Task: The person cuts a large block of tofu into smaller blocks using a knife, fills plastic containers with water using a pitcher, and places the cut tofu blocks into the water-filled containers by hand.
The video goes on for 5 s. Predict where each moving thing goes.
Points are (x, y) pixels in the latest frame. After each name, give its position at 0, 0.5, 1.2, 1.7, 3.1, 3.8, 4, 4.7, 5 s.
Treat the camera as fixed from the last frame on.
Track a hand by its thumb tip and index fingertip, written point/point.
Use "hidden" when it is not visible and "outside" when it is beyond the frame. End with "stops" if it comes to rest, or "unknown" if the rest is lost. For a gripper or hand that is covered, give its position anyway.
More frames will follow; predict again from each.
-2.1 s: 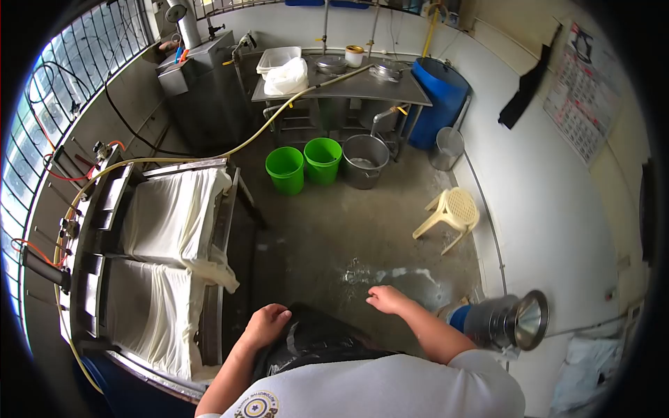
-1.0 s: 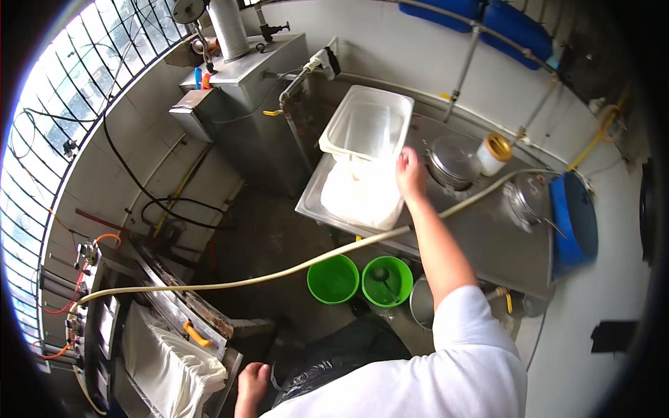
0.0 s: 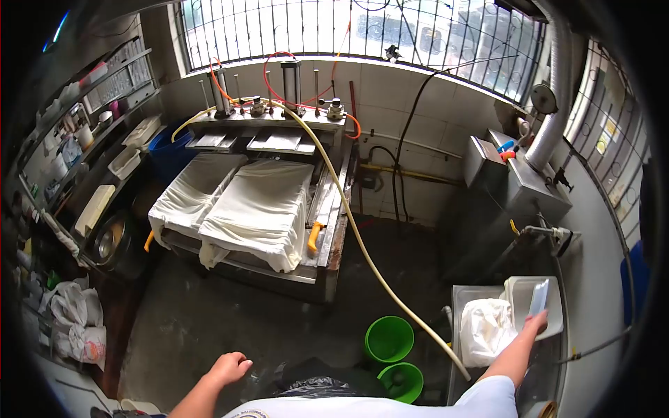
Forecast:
clear plastic container: (538, 299) (248, 302) (111, 286) (94, 283) hidden hidden hidden hidden hidden
left hand: (250, 364)/(245, 362) (208, 363)/(216, 369) (117, 307)/(122, 306) (90, 296)/(98, 300) (68, 220)/(70, 222) (78, 227)/(78, 232) (87, 234)/(89, 237) (85, 215)/(89, 222) (88, 214)/(89, 219)
right hand: (545, 308)/(537, 312) (291, 322)/(292, 331) (132, 288)/(131, 283) (107, 247)/(110, 246) (106, 190)/(110, 197) (105, 191)/(111, 199) (104, 192)/(110, 199) (105, 194)/(108, 198) (106, 190)/(108, 193)

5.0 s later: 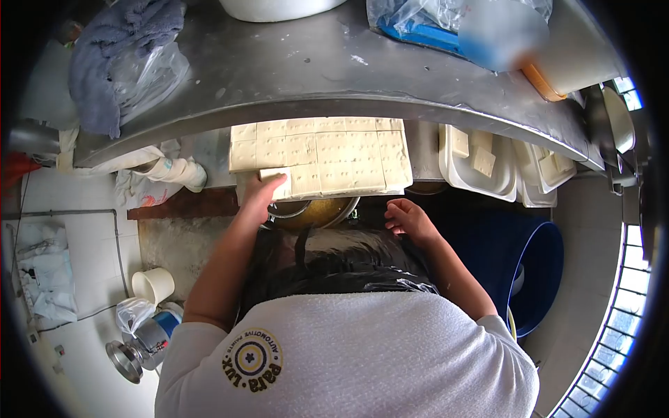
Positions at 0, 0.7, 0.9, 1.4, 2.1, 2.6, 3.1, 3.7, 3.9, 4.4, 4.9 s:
small tofu block: (275, 183) (262, 189) (277, 181) (315, 168) (251, 104) (226, 80) hidden hidden hidden hidden hidden
small tofu block: (305, 180) (305, 180) (305, 180) (305, 180) (305, 180) (305, 180) (305, 180) (307, 179) (307, 179) (298, 190) (393, 180)
left hand: (285, 175)/(279, 170) (260, 192)/(260, 165) (245, 181)/(262, 163) (247, 194)/(259, 194) (228, 258)/(234, 256) (227, 221)/(229, 218) (232, 156)/(224, 159) (306, 165)/(303, 177) (317, 175)/(305, 173) (291, 192)/(293, 174) (322, 185)/(330, 182)
right hand: (391, 204)/(387, 207) (274, 203)/(274, 161) (286, 170)/(281, 153) (322, 149)/(307, 152) (211, 58)/(214, 55) (226, 77)/(235, 57) (318, 154)/(318, 152) (375, 199)/(374, 194) (373, 197)/(373, 193) (310, 209)/(323, 156) (415, 167)/(395, 162)

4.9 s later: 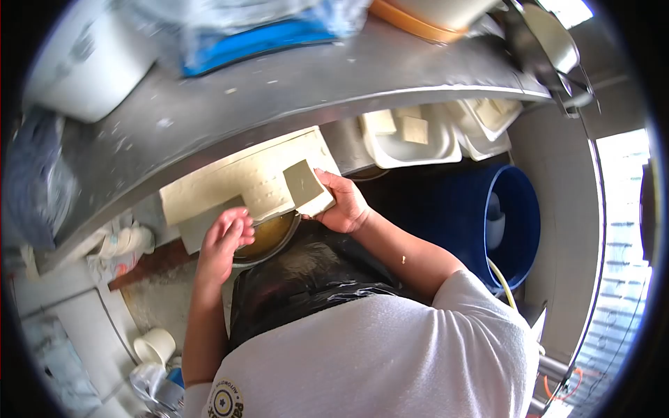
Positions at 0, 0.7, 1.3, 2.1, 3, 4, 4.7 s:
small tofu block: (308, 188) (393, 144) (389, 140) stops
small tofu block: (257, 202) (258, 196) (262, 195) (347, 169) (484, 111) hidden hidden
left hand: (236, 220)/(247, 212) (258, 203)/(239, 208) (270, 190)/(260, 195) (308, 183)/(307, 167) (264, 214)/(266, 215) (297, 173)/(289, 182) (294, 184)/(287, 162)
right hand: (323, 169)/(303, 170) (394, 144)/(396, 133) (389, 143)/(393, 128) (365, 159)/(354, 140) (499, 96)/(498, 99) (389, 164)/(390, 151) (320, 202)/(319, 149)

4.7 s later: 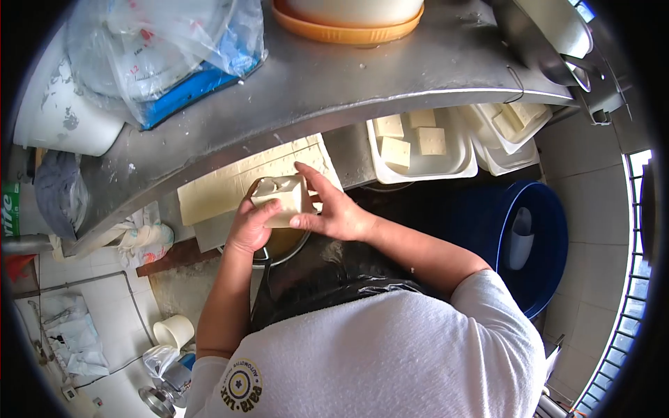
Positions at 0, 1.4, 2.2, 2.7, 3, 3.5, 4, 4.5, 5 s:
small tofu block: (325, 189) (325, 189) (320, 192) (323, 184) (347, 187) (477, 134) (484, 116) (429, 141) hidden
left hand: (275, 200)/(274, 177) (269, 212)/(276, 209) (296, 188)/(299, 195) (314, 199)/(311, 187) (340, 213)/(335, 178) (304, 196)/(306, 189) (256, 214)/(260, 212) (247, 222)/(251, 221) (242, 223)/(245, 222)
right hand: (294, 219)/(299, 167) (487, 63)/(488, 63) (322, 187)/(345, 168) (325, 192)/(335, 164) (356, 209)/(362, 155) (497, 136)/(481, 120) (492, 106)/(490, 102) (420, 155)/(422, 144) (421, 152)/(424, 146)

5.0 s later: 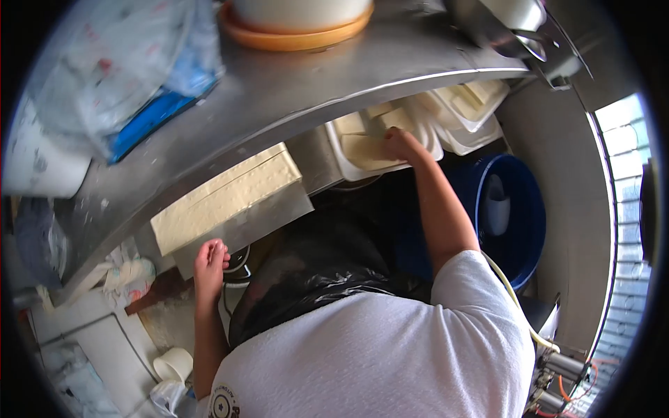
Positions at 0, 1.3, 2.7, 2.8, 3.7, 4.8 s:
small tofu block: (169, 240) (169, 250) (401, 133) (406, 143) hidden (408, 142)
small tofu block: hidden (187, 229) (187, 229) (187, 229) (186, 224) (200, 221)
left hand: (219, 244)/(223, 242) (153, 248)/(161, 240) (222, 240)/(225, 235) (210, 245)/(215, 242) (189, 214)/(178, 224) (190, 212)/(197, 200)
right hand: (384, 144)/(386, 139) (282, 178)/(281, 161) (401, 137)/(404, 135) (401, 137)/(407, 136) (369, 116)/(385, 100) (203, 224)/(205, 194)

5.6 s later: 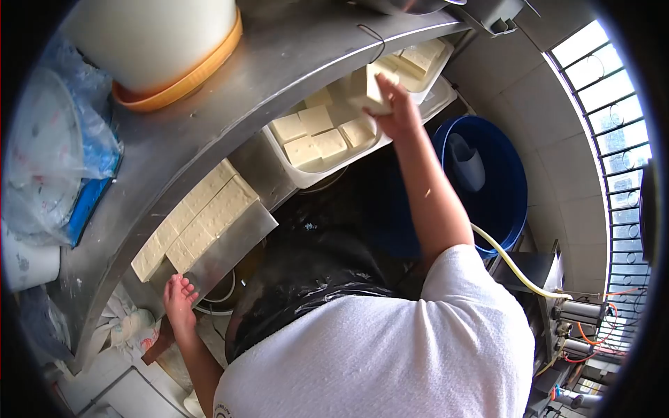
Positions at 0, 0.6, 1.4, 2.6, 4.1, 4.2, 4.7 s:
small tofu block: (373, 89) (388, 68) (385, 70) hidden hidden hidden hidden
small tofu block: (182, 256) (182, 256) (183, 254) (217, 217) (408, 73) (407, 73) hidden
left hand: (174, 276)/(181, 276) (167, 267)/(170, 270) (172, 240)/(179, 247) (180, 222)/(198, 209) (196, 262)/(204, 261) (199, 264)/(206, 264) (202, 266)/(210, 266)
right hand: (384, 77)/(374, 74) (380, 56)/(395, 58) (377, 60)/(392, 53) (219, 207)/(211, 190) (404, 69)/(415, 72) (401, 75)/(414, 79) (407, 63)/(415, 56)

